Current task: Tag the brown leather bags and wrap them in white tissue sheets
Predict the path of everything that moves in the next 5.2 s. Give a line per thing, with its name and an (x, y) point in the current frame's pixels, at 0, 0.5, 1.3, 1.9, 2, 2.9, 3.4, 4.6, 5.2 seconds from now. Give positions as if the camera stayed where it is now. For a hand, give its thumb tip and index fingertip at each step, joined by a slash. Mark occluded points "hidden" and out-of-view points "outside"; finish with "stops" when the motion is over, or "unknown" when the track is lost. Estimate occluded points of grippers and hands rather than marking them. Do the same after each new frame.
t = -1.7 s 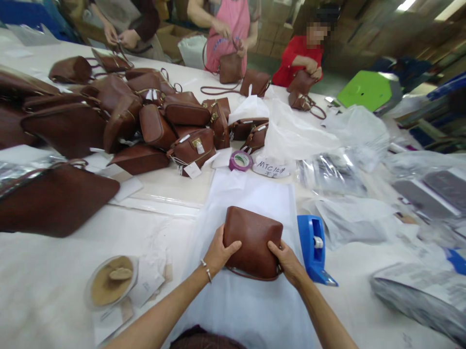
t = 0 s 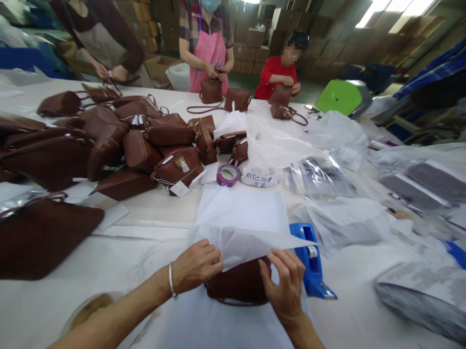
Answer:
brown leather bag with gold clasp: (237, 276) (237, 276) (237, 276) (236, 281) (236, 284) (236, 290) (228, 289) (241, 294) (226, 283)
large white tissue sheet: (244, 264) (240, 267) (240, 272) (243, 304) (244, 309) (233, 309) (236, 307) (237, 327) (220, 319)
left hand: (221, 263)/(220, 266) (199, 262)/(201, 264) (201, 275)/(196, 279) (208, 276)/(208, 269) (225, 261)/(228, 247) (192, 295)/(198, 287) (241, 264)/(248, 248) (231, 329)/(226, 310) (212, 325)/(215, 327)
right hand: (265, 261)/(264, 251) (274, 270)/(266, 271) (269, 269)/(276, 276) (226, 268)/(223, 245) (227, 268)/(224, 245) (223, 276)/(221, 254) (243, 281)/(236, 266) outside (237, 308)/(233, 270)

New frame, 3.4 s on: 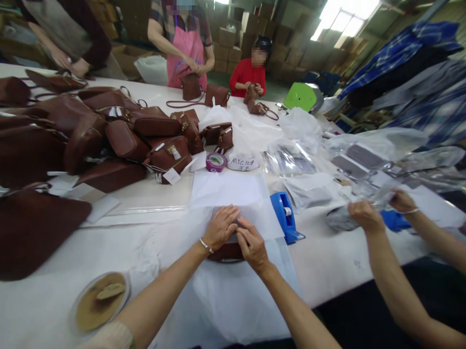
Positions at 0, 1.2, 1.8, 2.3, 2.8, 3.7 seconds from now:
brown leather bag with gold clasp: (229, 242) (237, 247) (223, 243) (214, 246) (223, 223) (215, 213)
large white tissue sheet: (237, 250) (237, 267) (223, 260) (217, 275) (222, 278) (222, 278)
left hand: (236, 225)/(240, 213) (233, 270)/(228, 261) (218, 273)/(221, 274) (214, 256)/(218, 244) (220, 252)/(224, 242) (222, 266)/(224, 247)
right hand: (240, 235)/(233, 226) (234, 320)/(228, 321) (236, 258)/(230, 230) (235, 264)/(231, 232) (247, 233)/(238, 212) (241, 200)/(242, 191)

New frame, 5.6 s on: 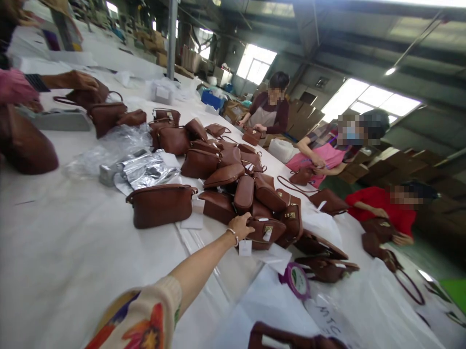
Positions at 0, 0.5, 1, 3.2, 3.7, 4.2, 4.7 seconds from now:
brown leather bag with gold clasp: (263, 233) (189, 179) outside hidden hidden outside outside
left hand: (253, 231)/(251, 222) (165, 194)/(158, 188) outside outside unknown

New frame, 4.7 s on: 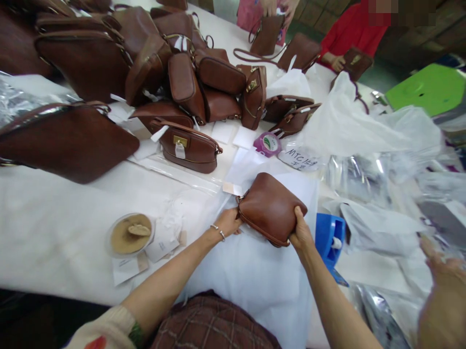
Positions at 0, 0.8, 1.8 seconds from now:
brown leather bag with gold clasp: (272, 208) (281, 218) (273, 224)
left hand: (242, 221)/(245, 220) (244, 231)/(245, 229) (238, 232)/(244, 228)
right hand: (295, 208)/(291, 205) (301, 217)/(293, 218) (297, 225)/(295, 220)

